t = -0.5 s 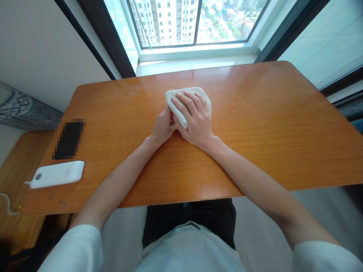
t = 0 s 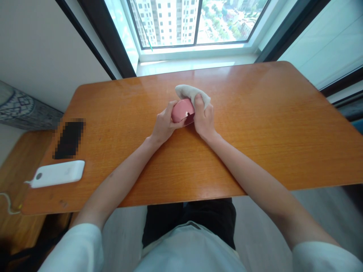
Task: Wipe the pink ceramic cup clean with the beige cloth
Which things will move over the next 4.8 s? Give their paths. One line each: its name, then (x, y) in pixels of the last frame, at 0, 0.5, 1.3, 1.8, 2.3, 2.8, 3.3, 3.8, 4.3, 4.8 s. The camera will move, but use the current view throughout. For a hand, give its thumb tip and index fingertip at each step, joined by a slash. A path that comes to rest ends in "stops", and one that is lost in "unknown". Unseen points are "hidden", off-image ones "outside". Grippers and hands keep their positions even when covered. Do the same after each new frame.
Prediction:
pink ceramic cup: (183, 113) (189, 111) (182, 116) (186, 112) (176, 117) (186, 111) (187, 116) (182, 118) (189, 115) (190, 113)
beige cloth: (194, 95) (203, 96) (190, 104) (189, 103) (188, 102) (198, 99) (191, 104) (184, 104) (195, 94) (200, 98)
left hand: (187, 118)/(180, 104) (187, 119)/(183, 106) (188, 124)/(182, 110) (189, 122)/(181, 108) (186, 118)/(180, 110) (188, 120)/(179, 108) (191, 126)/(187, 115) (190, 126)/(183, 118) (190, 126)/(184, 115) (191, 127)/(181, 117)
right hand: (198, 96)/(186, 93) (209, 95)/(194, 98) (189, 106)/(181, 102) unknown

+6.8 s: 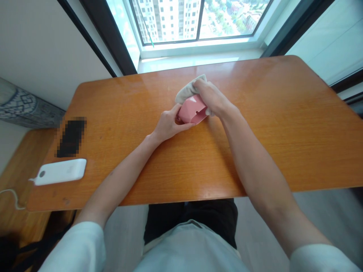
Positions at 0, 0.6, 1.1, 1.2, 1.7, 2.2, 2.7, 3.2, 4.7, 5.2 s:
pink ceramic cup: (192, 110) (195, 109) (188, 113) (187, 114) (181, 118) (192, 108) (194, 108) (189, 115) hidden (183, 113)
beige cloth: (191, 88) (199, 92) (195, 95) (189, 98) (193, 95) (193, 87) (197, 91) (194, 94) (190, 99) (181, 92)
right hand: (193, 76)/(192, 93) (206, 74)/(196, 94) (163, 113)/(166, 109) (160, 115)/(161, 109) (172, 91)/(178, 100) (199, 68)/(192, 93) (208, 73)/(202, 98) (183, 89)/(184, 101) (167, 108)/(166, 102) (176, 82)/(174, 98)

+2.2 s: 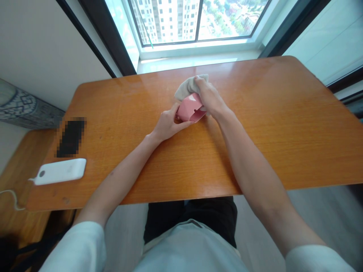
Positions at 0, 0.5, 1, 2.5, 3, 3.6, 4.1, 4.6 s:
pink ceramic cup: (191, 108) (193, 107) (187, 114) hidden (182, 113) (186, 110) (181, 114) (184, 111)
beige cloth: (192, 87) (196, 91) (192, 94) (189, 99) (180, 92) (192, 91) (185, 96) (187, 88)
left hand: (195, 123)/(186, 109) (194, 124)/(183, 115) (195, 128)/(189, 117) unknown
right hand: (197, 68)/(191, 92) (206, 73)/(200, 97) (182, 88)/(183, 101) (166, 108)/(165, 102) (174, 81)/(173, 98) (199, 76)/(186, 96) (177, 95)/(178, 104) (193, 75)/(185, 94)

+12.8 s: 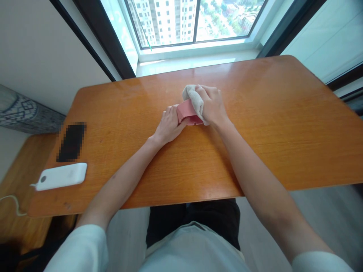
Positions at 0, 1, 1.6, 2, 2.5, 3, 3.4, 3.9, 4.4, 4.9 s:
pink ceramic cup: (188, 113) (182, 113) (182, 119) (182, 122) (183, 111) (189, 123) (188, 121) (184, 111) stops
beige cloth: (195, 100) (195, 103) (187, 107) (181, 107) (199, 103) (187, 106) (182, 106) (201, 103) (187, 106) (191, 102)
left hand: (187, 118)/(183, 112) (177, 113)/(174, 99) (178, 115)/(176, 103) (180, 114)/(176, 102) (175, 113)/(175, 101) (187, 121)/(183, 109) (178, 114)/(178, 114) (173, 111)/(176, 111) (177, 114)/(177, 109) (175, 110)/(176, 107)
right hand: (194, 84)/(191, 101) (194, 91)/(185, 101) (173, 96)/(174, 102) (173, 92)/(175, 104) (187, 93)/(183, 104) (176, 94)/(181, 104) (181, 93)/(183, 106) (197, 90)/(192, 103) (164, 96)/(167, 102) (194, 88)/(190, 107)

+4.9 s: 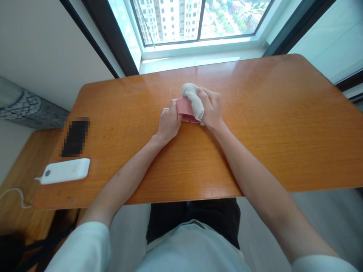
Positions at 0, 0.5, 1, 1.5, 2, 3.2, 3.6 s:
pink ceramic cup: (187, 110) (188, 108) (187, 109) (189, 110) (184, 110) hidden (180, 131)
beige cloth: (195, 100) (203, 99) (205, 100) (200, 103) (199, 104) (175, 105) (174, 107)
left hand: (179, 108)/(179, 106) (177, 112)/(179, 100) (183, 112)/(174, 94) (186, 110)/(187, 94) (175, 104)/(178, 95) (171, 98)/(172, 109) (178, 108)/(177, 111)
right hand: (198, 86)/(194, 106) (203, 86)/(192, 97) (199, 86)/(191, 99) (200, 88)/(193, 101) (202, 89)/(199, 107) (175, 106)/(168, 90) (176, 97)/(173, 94)

